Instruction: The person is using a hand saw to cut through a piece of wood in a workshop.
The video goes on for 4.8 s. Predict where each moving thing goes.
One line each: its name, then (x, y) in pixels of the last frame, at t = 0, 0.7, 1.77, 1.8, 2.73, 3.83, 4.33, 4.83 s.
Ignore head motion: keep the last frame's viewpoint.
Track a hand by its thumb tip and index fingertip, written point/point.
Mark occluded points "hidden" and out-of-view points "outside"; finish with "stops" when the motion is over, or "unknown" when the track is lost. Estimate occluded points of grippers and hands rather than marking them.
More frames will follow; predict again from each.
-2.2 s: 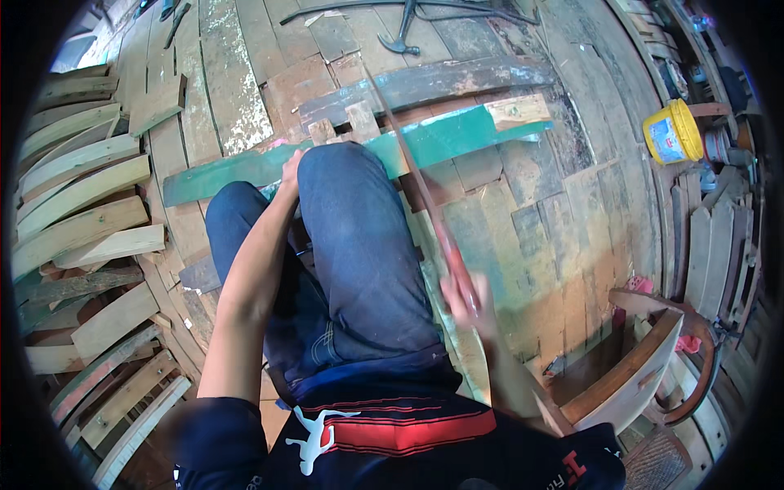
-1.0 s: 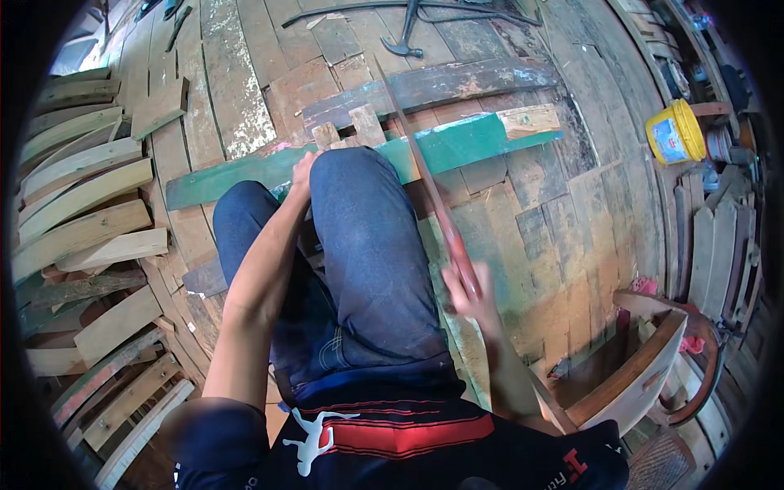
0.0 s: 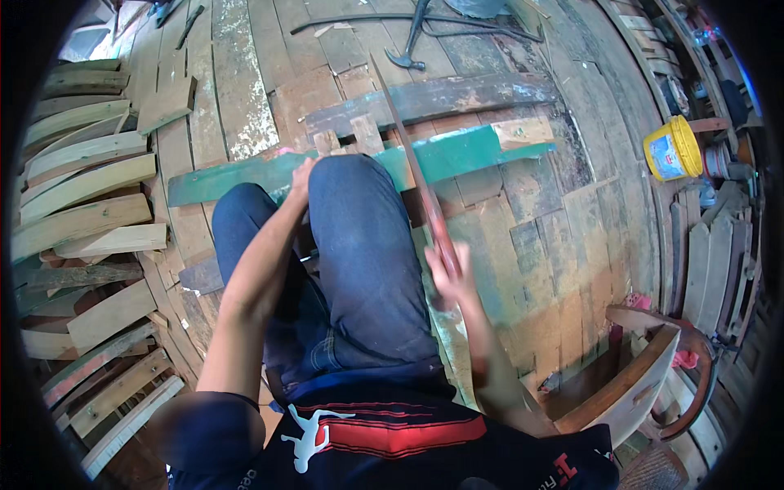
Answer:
hand saw with red-brown handle: (420, 184) (414, 202) (429, 226) (427, 217) (430, 234) (413, 228) (420, 217) (418, 208)
green-painted plank with bare wood edge: (414, 162) (402, 162) (404, 161) (405, 163) (411, 162) (388, 154) (396, 158) (405, 163)
left hand: (330, 170)/(325, 164) (325, 175)/(318, 168) (320, 173)/(315, 167) (322, 173)/(316, 167) (321, 175)/(319, 166) (295, 175)/(294, 170) unknown
right hand: (432, 254)/(434, 249) (430, 278)/(441, 288) (450, 311)/(445, 303) (448, 303)/(444, 297) (453, 338)/(457, 305) (444, 323)/(441, 271) (443, 315)/(441, 285) (436, 296)/(438, 261)

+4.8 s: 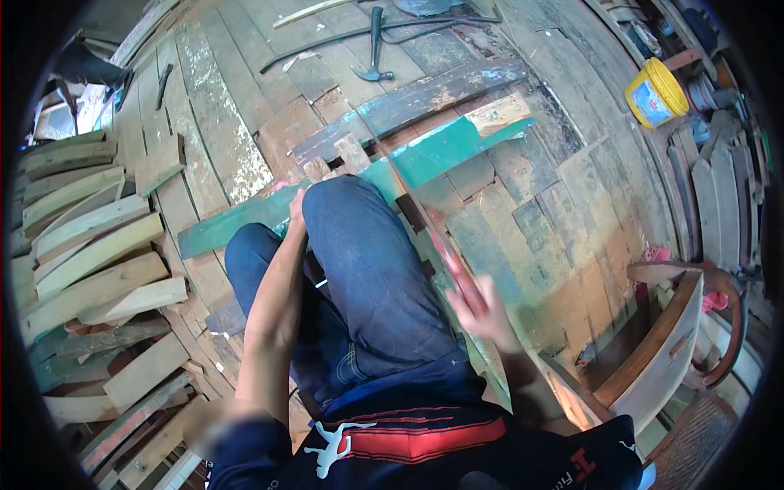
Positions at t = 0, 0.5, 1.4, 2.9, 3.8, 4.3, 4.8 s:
hand saw with red-brown handle: (420, 211) (416, 197) (420, 208) (511, 187) (507, 176) (505, 174) (511, 179)
left hand: (318, 198)/(314, 191) (322, 198)/(315, 192) (320, 200)/(311, 196) (304, 141)/(287, 143) (321, 158)/(310, 138) (316, 144)/(306, 123) (383, 186)/(379, 163)
right hand: (453, 291)/(448, 257) (440, 269)/(448, 272) (446, 289)/(452, 293) (534, 281)/(541, 293) (544, 276)/(554, 283) (540, 272)/(552, 279) (541, 277)/(553, 286)

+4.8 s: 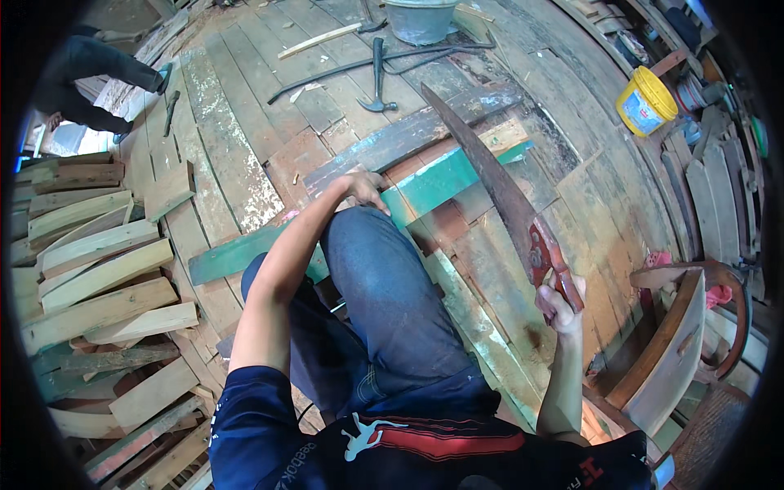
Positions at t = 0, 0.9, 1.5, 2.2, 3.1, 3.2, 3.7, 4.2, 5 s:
hand saw with red-brown handle: (510, 200) (512, 210) (500, 211) (443, 238) (435, 244) (438, 241) (431, 233) (429, 243) (420, 245)
green-painted plank with bare wood edge: (407, 198) (386, 175) (392, 166) (396, 182) (386, 187) (386, 189) (381, 186) (393, 192) (392, 195)
left hand: (388, 214)/(382, 192) (379, 186)/(378, 154) (369, 192)/(360, 167) (363, 207)/(359, 187) (368, 200)/(361, 192) (366, 201)/(365, 197) (361, 197)/(367, 196) (355, 209)/(359, 201) (349, 221)/(352, 212)
right hand: (544, 289)/(556, 297) (545, 300)/(557, 308) (536, 299)/(547, 308) (494, 318)/(506, 323) (485, 326)/(497, 329) (491, 321)/(499, 324) (478, 316)/(486, 321) (474, 323)/(482, 327) (464, 325)/(466, 325)

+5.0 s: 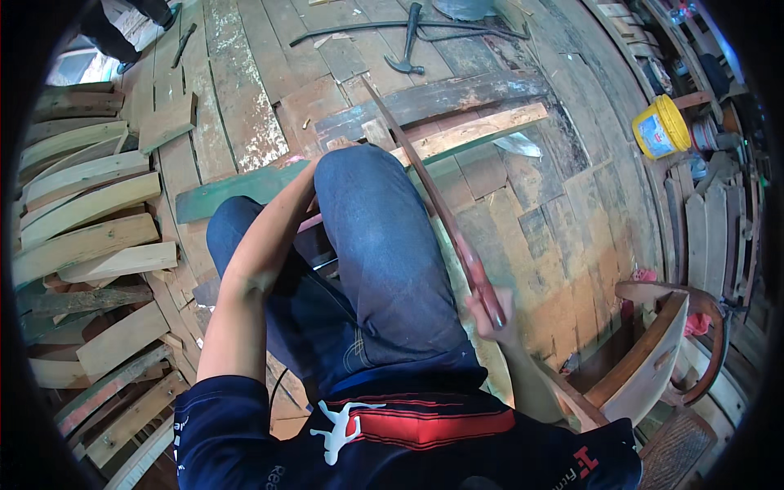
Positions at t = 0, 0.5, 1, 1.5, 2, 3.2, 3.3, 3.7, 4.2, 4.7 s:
hand saw with red-brown handle: (439, 206) (443, 204) (439, 182) (435, 162) (424, 158) (430, 158) (440, 156) (451, 160) (451, 166) (460, 191)
green-painted plank with bare wood edge: (415, 151) (417, 151) (423, 154) (430, 155) (425, 157) (412, 163) (413, 164) (419, 169) (420, 178) (419, 163)
left hand: (360, 171)/(364, 163) (359, 171)/(362, 163) (362, 175)/(365, 166) (374, 176)/(377, 166) (360, 179)/(364, 167) (329, 192)/(325, 187) (336, 190)/(335, 187) (335, 197)/(322, 186) (324, 201)/(313, 193) (323, 203)/(314, 202)
right hand: (470, 295)/(472, 296) (469, 285)/(468, 285) (461, 264)/(467, 270) (457, 237)/(464, 246) (444, 233)/(454, 243) (449, 235)/(456, 241) (460, 231)/(467, 236) (476, 226)/(483, 234) (471, 246)/(478, 257) (487, 273)/(491, 281)

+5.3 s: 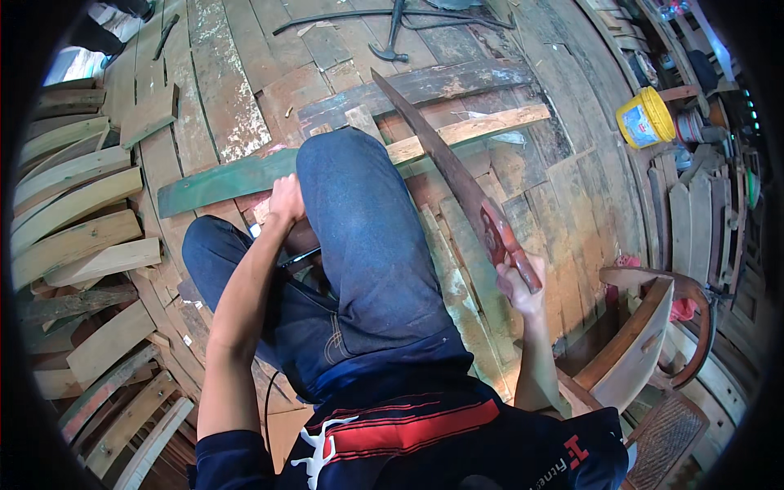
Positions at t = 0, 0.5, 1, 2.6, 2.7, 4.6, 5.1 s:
hand saw with red-brown handle: (463, 186) (453, 184) (458, 194) (454, 171) (439, 150) (462, 193) (472, 205)
green-painted plank with bare wood edge: (404, 149) (401, 153) (403, 161) (413, 172) (412, 171) hidden hidden
left hand: (309, 190)/(301, 191) (304, 195)/(296, 190) (302, 197)/(298, 193) (311, 209)/(313, 202) (312, 210)/(315, 203) unknown
right hand: (503, 268)/(508, 275) (487, 263)/(481, 240) (490, 273)/(488, 280) (486, 255)/(492, 262) (459, 226)/(467, 232) (496, 270)/(492, 258) (507, 287)/(508, 251)

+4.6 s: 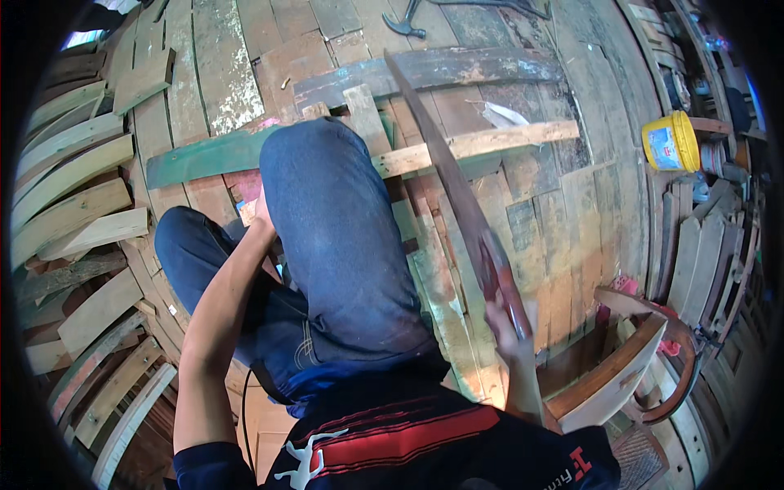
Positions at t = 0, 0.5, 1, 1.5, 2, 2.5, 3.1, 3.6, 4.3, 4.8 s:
hand saw with red-brown handle: (464, 202) (473, 218) (473, 214) (453, 165) (444, 150) (468, 213) (454, 216) (461, 200) (454, 206) (453, 201)
right hand: (486, 295)/(484, 280) (494, 315)/(503, 277) (492, 308)/(492, 288) (471, 259)/(475, 248) (465, 252)/(463, 235) (494, 314)/(501, 316) (488, 307)/(495, 312) (490, 304)/(498, 311) (476, 313)/(481, 319) (478, 312)/(479, 302)

